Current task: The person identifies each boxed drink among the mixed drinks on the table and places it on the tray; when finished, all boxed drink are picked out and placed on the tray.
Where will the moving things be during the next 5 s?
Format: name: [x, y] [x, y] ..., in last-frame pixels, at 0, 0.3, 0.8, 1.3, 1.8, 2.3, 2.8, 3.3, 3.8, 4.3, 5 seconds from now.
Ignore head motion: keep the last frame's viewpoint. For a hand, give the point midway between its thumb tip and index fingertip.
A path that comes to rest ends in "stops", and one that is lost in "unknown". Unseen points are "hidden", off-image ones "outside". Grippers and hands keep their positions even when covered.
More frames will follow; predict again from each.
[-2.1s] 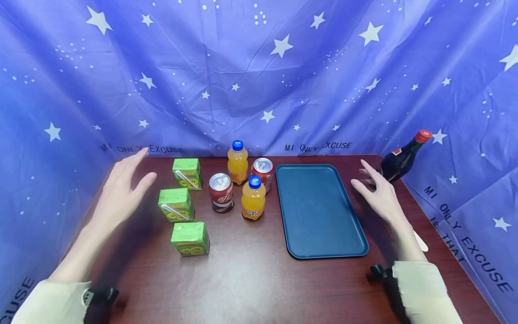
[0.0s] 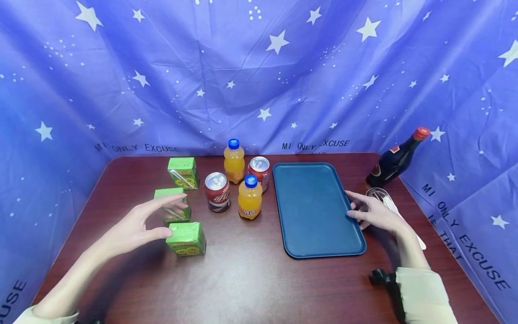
green drink carton: [187, 238] [187, 238] [187, 238] [187, 238] [187, 238] [187, 238] [187, 238] [190, 234] [199, 232] [214, 230] [240, 228]
left hand: [180, 215] [184, 225] [189, 236] [190, 237] [190, 238] [190, 237] [190, 237] [192, 231] [202, 229] [218, 226] [246, 224]

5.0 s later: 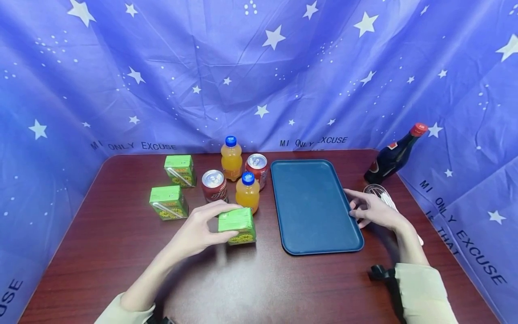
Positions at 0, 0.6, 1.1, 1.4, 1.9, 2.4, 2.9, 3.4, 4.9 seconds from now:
green drink carton: [237, 226] [263, 221] [271, 217] [278, 215] [291, 208] [300, 196] [305, 187] [309, 176] [305, 165]
left hand: [243, 222] [270, 218] [277, 212] [285, 210] [297, 202] [308, 189] [315, 179] [317, 168] [313, 156]

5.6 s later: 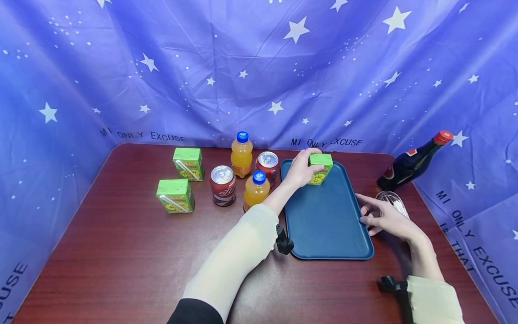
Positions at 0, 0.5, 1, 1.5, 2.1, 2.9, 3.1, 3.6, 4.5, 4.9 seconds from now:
left hand: [327, 158] [326, 158] [325, 158] [327, 155] [336, 154] [347, 152] [343, 151] [320, 148] [272, 149] [249, 154]

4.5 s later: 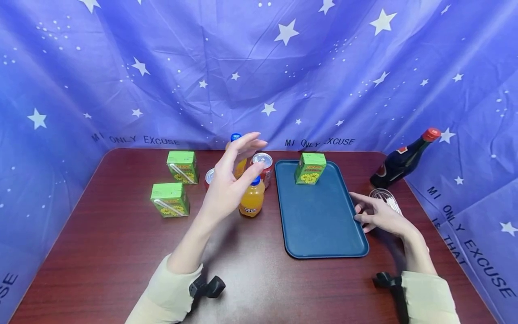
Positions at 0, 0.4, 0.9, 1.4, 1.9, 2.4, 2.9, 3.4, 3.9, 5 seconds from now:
left hand: [265, 149] [242, 155] [217, 156] [194, 158] [180, 170] [177, 178] [174, 186] [173, 193] [173, 197] [172, 197]

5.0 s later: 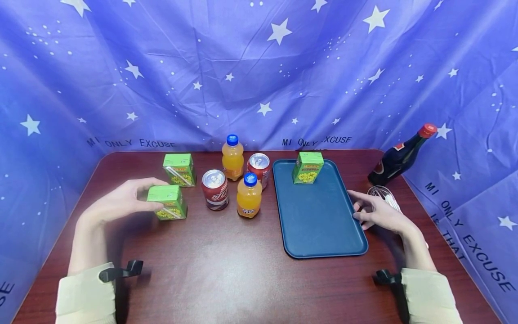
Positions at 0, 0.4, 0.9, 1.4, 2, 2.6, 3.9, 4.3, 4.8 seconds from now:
green drink carton: [168, 202] [166, 200] [166, 196] [165, 191] [172, 173] [188, 161] [245, 143] [265, 145] [289, 151]
left hand: [169, 200] [168, 197] [167, 191] [166, 184] [173, 164] [190, 151] [250, 135] [271, 137] [296, 144]

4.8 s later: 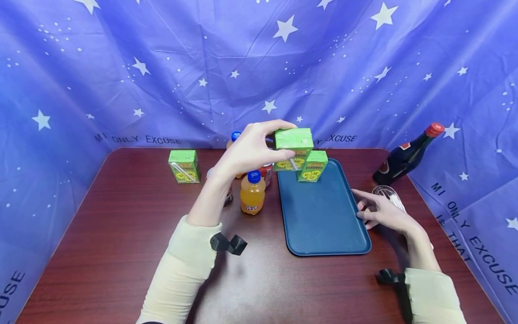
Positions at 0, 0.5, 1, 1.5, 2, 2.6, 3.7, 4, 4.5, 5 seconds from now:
green drink carton: [293, 148] [310, 159] [319, 167] [320, 175] [318, 179] stops
left hand: [300, 142] [317, 151] [327, 161] [329, 168] [326, 172] [326, 175] [326, 174] [326, 175] [328, 173] [329, 169]

